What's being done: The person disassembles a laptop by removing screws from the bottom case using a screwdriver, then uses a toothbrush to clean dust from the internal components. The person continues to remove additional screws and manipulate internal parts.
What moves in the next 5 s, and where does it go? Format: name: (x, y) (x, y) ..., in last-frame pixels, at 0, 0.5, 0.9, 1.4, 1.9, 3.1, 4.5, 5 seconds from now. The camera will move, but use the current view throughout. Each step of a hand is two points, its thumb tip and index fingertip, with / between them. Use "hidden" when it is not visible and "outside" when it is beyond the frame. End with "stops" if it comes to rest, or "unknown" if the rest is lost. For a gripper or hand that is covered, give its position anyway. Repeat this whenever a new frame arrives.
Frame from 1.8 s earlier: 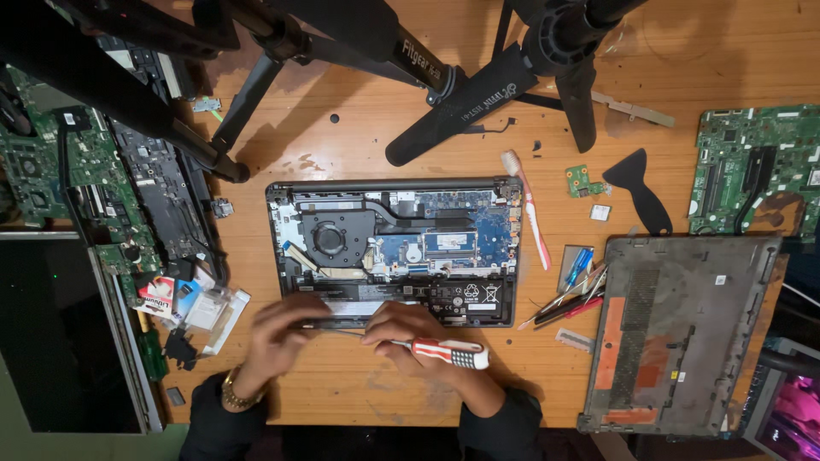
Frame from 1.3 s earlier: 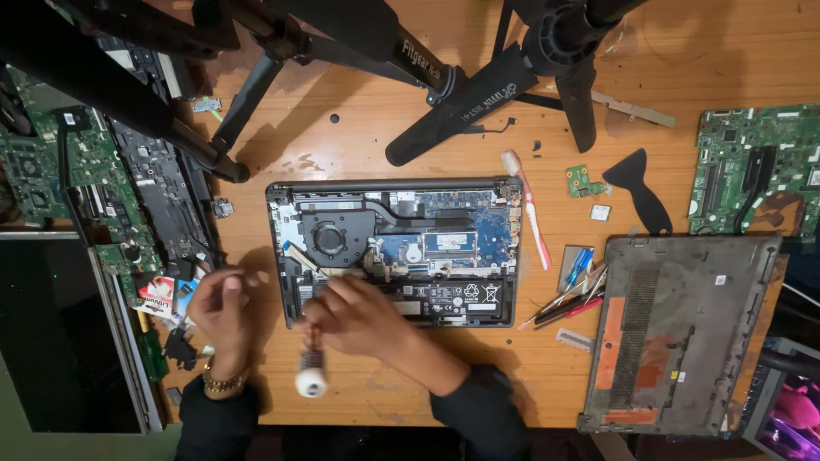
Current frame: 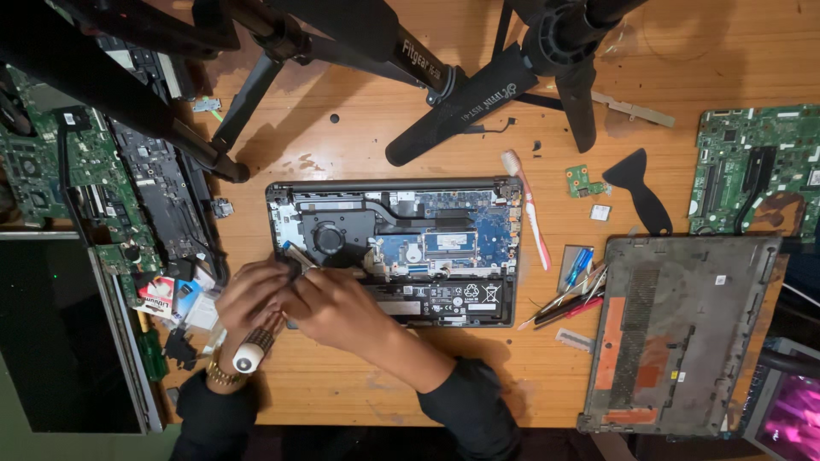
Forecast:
red and white screwdriver: (260, 338) (256, 340) (253, 348) (256, 356) (254, 358) (261, 355) (250, 367) (316, 449)
left hand: (293, 291)/(291, 273) (302, 303)/(301, 280) (305, 300)/(298, 280) (308, 307)/(297, 285) (309, 301)/(296, 284) (291, 303)/(285, 286) (283, 305)/(288, 286) (309, 316)/(307, 301)
right hand: (291, 296)/(299, 298) (284, 304)/(276, 312) (280, 313)/(266, 315) (293, 322)/(272, 323) (282, 316)/(266, 321) (288, 317)/(255, 325) (272, 324)/(269, 324) (319, 438)/(316, 418)

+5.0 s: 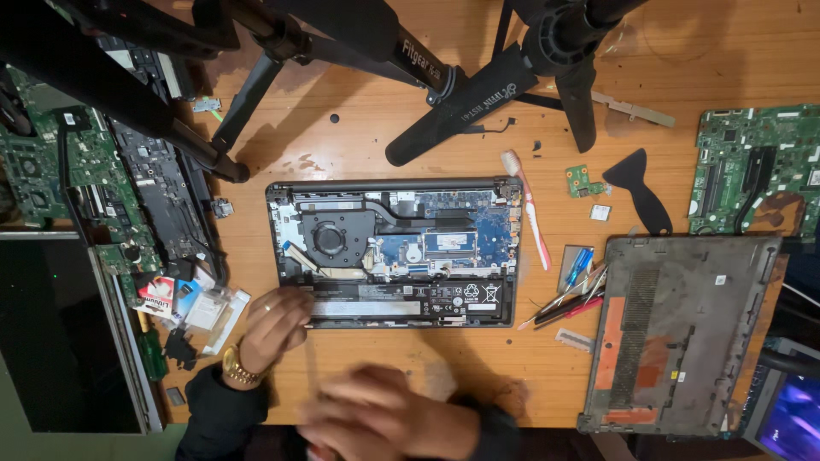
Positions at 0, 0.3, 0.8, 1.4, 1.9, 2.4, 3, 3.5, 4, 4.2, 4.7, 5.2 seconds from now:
red and white screwdriver: (318, 451) (581, 366) (541, 288) (539, 307) stops
silver metal tweezers: hidden hidden hidden hidden hidden hidden (593, 260) (593, 260) (593, 260) (595, 260) (655, 364) (530, 268)
thin metal spudger: (553, 302) (553, 302) (558, 312) (564, 326) (572, 323) (562, 330) stops
red-handled tool: (583, 307) (583, 307) (583, 307) hidden hidden hidden hidden (597, 318) stops
left hand: (310, 317)/(308, 302) (321, 300)/(316, 298) (326, 295)/(321, 293) (327, 293)/(324, 289) (370, 288)/(367, 268) (413, 284)/(413, 249) (430, 336)/(424, 307) (423, 334)/(419, 300) (417, 336)/(414, 292) (419, 335)/(414, 290) (413, 336)/(410, 294) (459, 310)/(455, 267)
right hand: (320, 440)/(318, 419) (566, 367)/(581, 358) (532, 318)/(545, 306) (564, 298)/(594, 308) (572, 303)/(589, 308) (574, 302)/(588, 308) (576, 306)/(584, 310) (618, 308)/(624, 313) (580, 292)/(590, 288) (586, 287)/(594, 285) (649, 365)/(654, 359) (528, 277)/(535, 266)

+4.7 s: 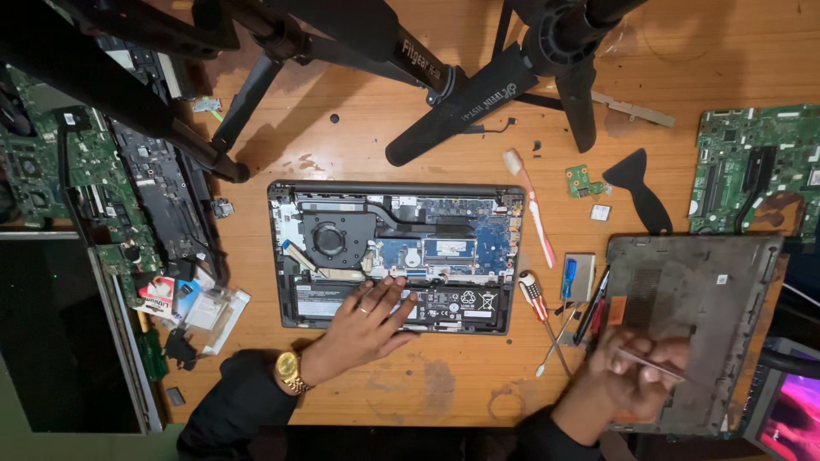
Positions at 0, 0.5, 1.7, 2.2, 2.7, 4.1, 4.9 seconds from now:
silver metal tweezers: (656, 365) (531, 269) (532, 262) (527, 264) (526, 265) (535, 249) (559, 257)
left hand: (413, 337)/(411, 295) (459, 312)/(455, 268) (485, 294)/(485, 243) stops
right hand: (650, 366)/(655, 360) (529, 278)/(536, 267) (523, 247)/(535, 264) (517, 248)/(527, 264) (515, 248)/(525, 264) (524, 231)/(532, 241) (556, 271)/(562, 255)

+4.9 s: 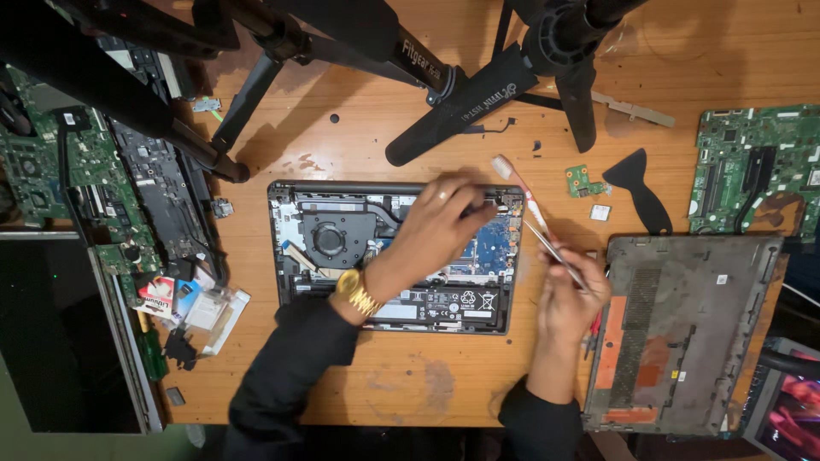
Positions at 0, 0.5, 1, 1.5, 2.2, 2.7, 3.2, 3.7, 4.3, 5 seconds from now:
silver metal tweezers: (559, 256) (575, 228) (573, 209) (568, 207) (568, 207) (567, 207) (564, 213) (615, 238) (520, 208) (515, 201)
left hand: (480, 228)/(495, 209) (499, 197)/(499, 190) (488, 199)/(488, 195) (489, 200)/(488, 195) (483, 266)/(482, 232) (498, 279)/(488, 222) stops
right hand: (556, 270)/(562, 254) (570, 228)/(577, 220) (551, 207)/(557, 200) (548, 207)/(552, 201) (548, 208)/(554, 202) (548, 206)/(554, 201) (545, 210)/(550, 205) (575, 227)/(569, 226) (503, 216)/(500, 192) (504, 206)/(508, 190)

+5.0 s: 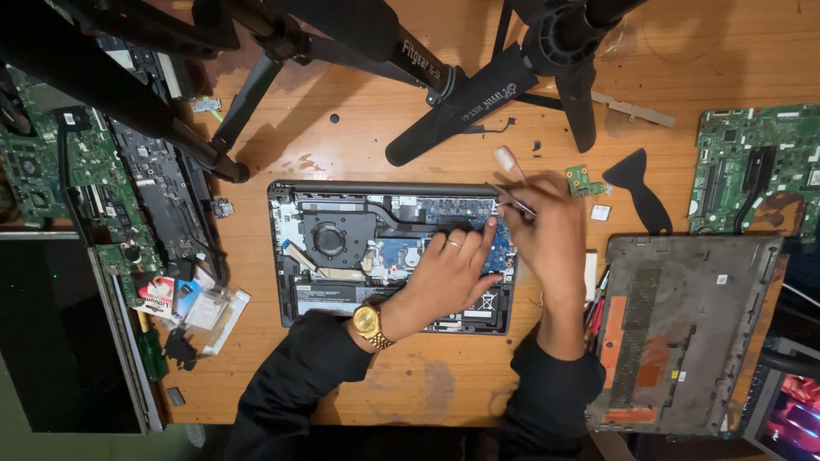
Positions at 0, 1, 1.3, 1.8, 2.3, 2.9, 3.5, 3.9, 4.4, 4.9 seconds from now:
silver metal tweezers: (515, 201) (522, 195) (522, 195) (522, 202) (519, 208) (516, 212) (517, 218) (512, 218) (548, 195) (574, 215)
left hand: (499, 277)/(490, 221) (497, 235)/(495, 210) (496, 243)/(494, 215) (503, 251)/(493, 216) (504, 251)/(490, 217) (504, 252)/(490, 214) (499, 263)/(489, 225) stops
right hand: (504, 206)/(508, 190) (507, 202)/(508, 187) (506, 205)/(507, 192) (507, 206)/(508, 194) (509, 208)/(504, 197) (508, 213)/(505, 200) (510, 223)/(503, 206) (506, 220)/(502, 204) (537, 192)/(526, 196) (581, 208)/(570, 210)

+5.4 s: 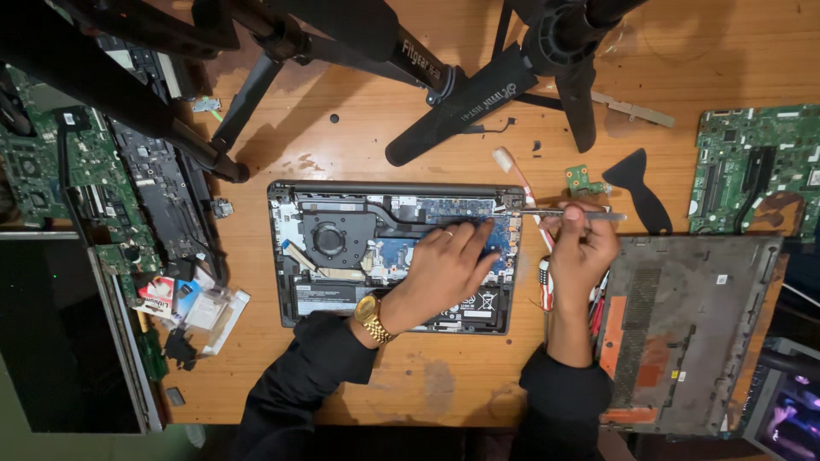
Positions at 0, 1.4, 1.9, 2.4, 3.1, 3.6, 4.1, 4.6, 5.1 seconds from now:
silver metal tweezers: (570, 214) (571, 218) (579, 221) (579, 225) (578, 229) (578, 211) (566, 211) (560, 209) (562, 229)
left hand: (495, 257)/(489, 222) (492, 244)/(499, 207) (488, 244)/(502, 214) (490, 245)/(501, 215) (491, 243)/(501, 210) (508, 280)/(498, 231) (511, 284)/(504, 225) stops
right hand: (571, 209)/(565, 207) (571, 212)/(563, 212) (589, 218)/(574, 215) (585, 227)/(575, 217) (580, 231)/(571, 220) (549, 247)/(564, 216) (556, 248)/(553, 232) (546, 238)/(545, 218) (558, 234)/(562, 222)

